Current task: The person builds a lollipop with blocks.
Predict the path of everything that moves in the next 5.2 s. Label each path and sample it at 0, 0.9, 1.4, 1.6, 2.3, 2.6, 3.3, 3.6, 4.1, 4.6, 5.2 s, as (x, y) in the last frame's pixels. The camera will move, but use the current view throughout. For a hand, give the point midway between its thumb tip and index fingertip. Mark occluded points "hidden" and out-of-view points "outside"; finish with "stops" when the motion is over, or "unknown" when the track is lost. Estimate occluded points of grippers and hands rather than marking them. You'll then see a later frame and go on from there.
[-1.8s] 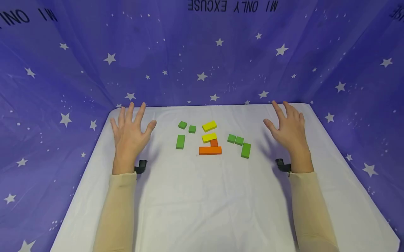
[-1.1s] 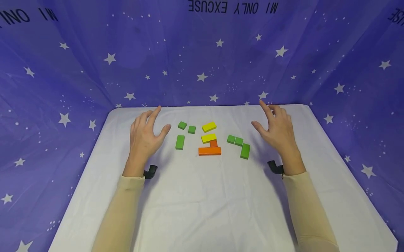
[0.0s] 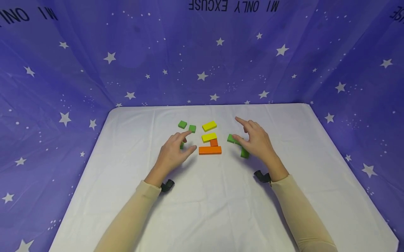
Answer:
long orange block: (210, 150) (210, 150) (210, 150) (211, 150) (210, 153) (211, 154) (213, 157) (214, 157) (214, 158) (214, 159) (211, 160)
left hand: (193, 139) (198, 148) (200, 149) (200, 150) (200, 156) (201, 158) (204, 166) (210, 158) (211, 161) stops
right hand: (233, 128) (222, 137) (218, 140) (218, 141) (216, 143) (216, 143) stops

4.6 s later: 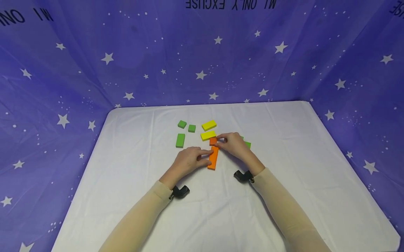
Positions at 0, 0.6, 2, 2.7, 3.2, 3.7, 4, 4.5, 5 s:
right hand: (214, 142) (213, 141) (211, 146) (211, 146) (211, 154) stops

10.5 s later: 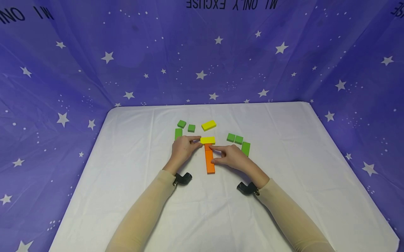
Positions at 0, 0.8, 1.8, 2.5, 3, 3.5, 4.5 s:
small green square block: (191, 128) (191, 128) (191, 128) (192, 128) (191, 127) (191, 127) (201, 131)
left hand: (200, 141) (200, 140) (190, 130) (190, 129) (189, 129) (188, 129) (197, 132)

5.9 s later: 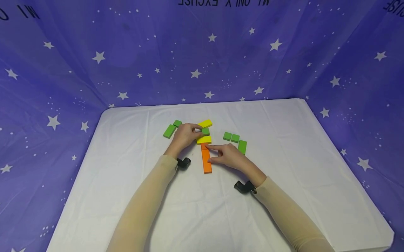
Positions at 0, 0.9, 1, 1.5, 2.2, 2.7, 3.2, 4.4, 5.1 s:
small green square block: (177, 123) (177, 123) (177, 123) (177, 123) (177, 123) (177, 123) (177, 123) (177, 124) (186, 125)
left hand: (202, 132) (202, 132) (203, 132) (202, 132) (191, 124) (180, 121) (175, 120) (175, 124) (183, 125)

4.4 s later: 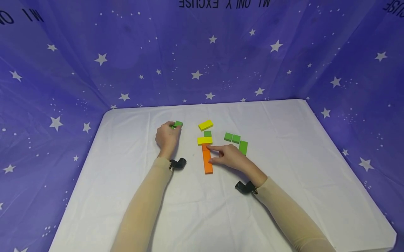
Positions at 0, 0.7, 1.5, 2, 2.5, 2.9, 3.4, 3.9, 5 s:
small green square block: (178, 125) (187, 126) (196, 130) (198, 133) stops
left hand: (176, 125) (184, 126) (193, 131) (196, 133) (197, 134) (197, 135) (197, 134) (197, 134) (191, 127)

